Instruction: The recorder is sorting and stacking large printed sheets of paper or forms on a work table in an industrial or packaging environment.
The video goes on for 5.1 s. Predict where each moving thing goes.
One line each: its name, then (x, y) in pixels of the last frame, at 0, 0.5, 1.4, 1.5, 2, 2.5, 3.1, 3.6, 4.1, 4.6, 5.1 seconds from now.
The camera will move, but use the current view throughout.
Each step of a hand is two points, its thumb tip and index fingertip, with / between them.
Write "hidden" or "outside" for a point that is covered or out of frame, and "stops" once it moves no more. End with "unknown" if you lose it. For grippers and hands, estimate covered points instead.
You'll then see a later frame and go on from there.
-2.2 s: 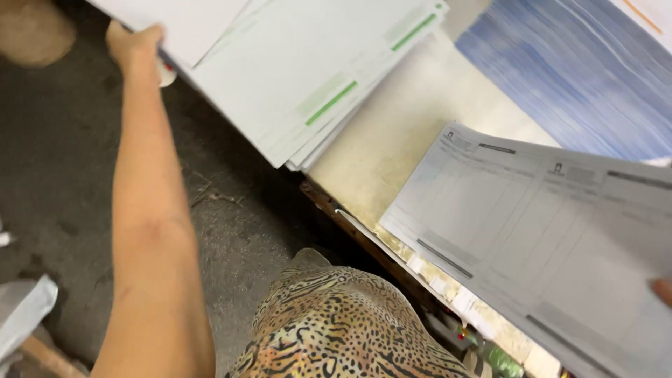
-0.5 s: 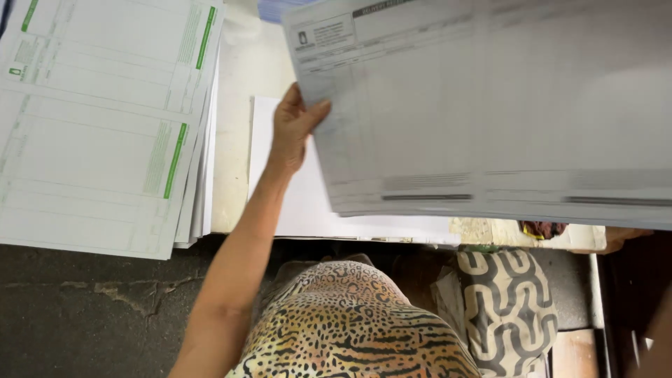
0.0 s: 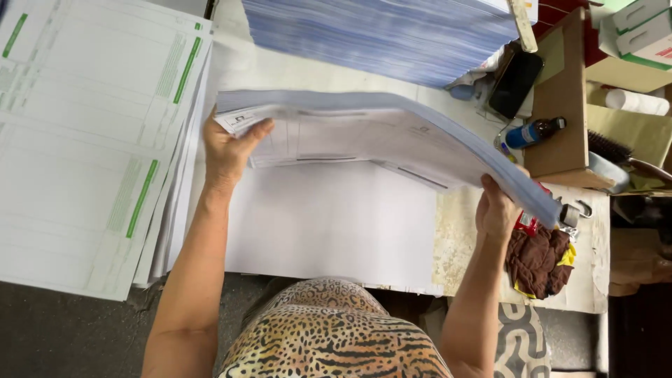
stack of black-printed forms: (378, 136) (378, 118) (357, 153) (348, 155) (350, 146) (342, 139) (343, 144) (346, 141) (345, 141) (349, 140) (355, 145)
left hand: (273, 123)/(260, 100) (246, 106)/(224, 75) (269, 142)/(257, 125) (272, 138)/(246, 107) (412, 221)/(406, 170) (410, 182)/(396, 178) (405, 170)/(396, 177) (398, 164)/(394, 177) (387, 173)/(383, 178) (382, 159)/(395, 152) (244, 106)/(217, 74)
right hand: (484, 177)/(496, 167) (498, 160)/(514, 145) (430, 150)/(437, 140) (421, 148)/(430, 140) (460, 165)/(448, 162) (480, 187)/(457, 176) (487, 189)/(463, 171) (488, 191)/(463, 174) (483, 187)/(455, 178) (469, 149)/(444, 156) (446, 157)/(452, 142)

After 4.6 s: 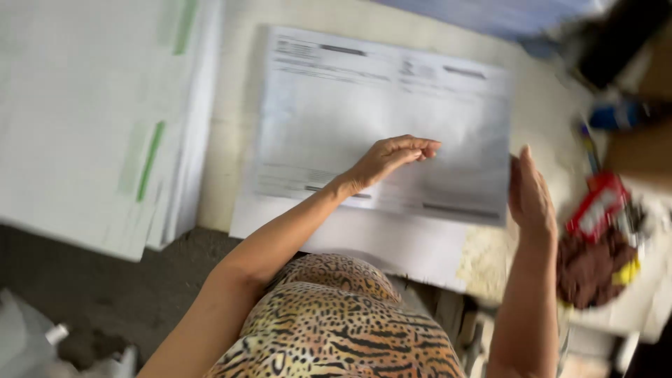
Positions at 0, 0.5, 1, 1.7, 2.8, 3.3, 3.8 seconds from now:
stack of black-printed forms: (383, 126) (390, 133) (387, 153) (428, 119) hidden outside outside
left hand: (418, 154)/(435, 147) (272, 68)/(244, 28) (306, 91)/(297, 74) (254, 91)/(249, 73) unknown
right hand: (527, 151)/(494, 153) (496, 159)/(509, 141) (493, 157)/(496, 151) (544, 172)/(565, 159) unknown

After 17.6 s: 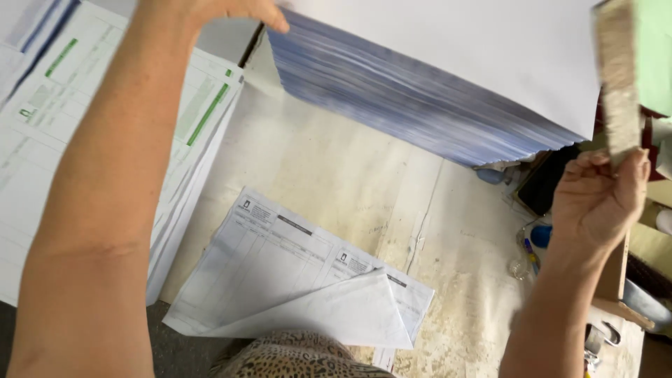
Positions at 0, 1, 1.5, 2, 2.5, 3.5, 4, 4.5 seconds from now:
blank white sheet: (462, 42) (505, 36) (505, 36) hidden hidden hidden hidden hidden
flat worn wooden stick: (620, 82) (568, 60) (563, 54) (552, 80) (552, 80) hidden hidden hidden
folded black-printed form: (299, 283) (299, 283) (299, 283) (299, 283) (269, 298) (394, 175) hidden hidden
right hand: (640, 155)/(624, 163) (616, 96)/(621, 99) (579, 91)/(599, 84) (481, 189)/(503, 174) (379, 247)/(404, 205) (405, 161)/(432, 139) outside outside

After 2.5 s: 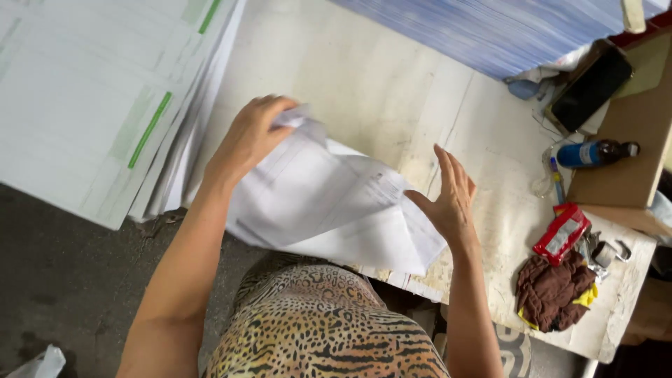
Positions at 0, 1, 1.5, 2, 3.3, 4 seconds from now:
folded black-printed form: (331, 205) (426, 120) hidden hidden hidden hidden
left hand: (296, 128)/(296, 107) (14, 309)/(0, 289) outside (96, 339)/(105, 338) outside outside
right hand: (406, 193)/(440, 148) (433, 110)/(467, 86) outside outside outside outside

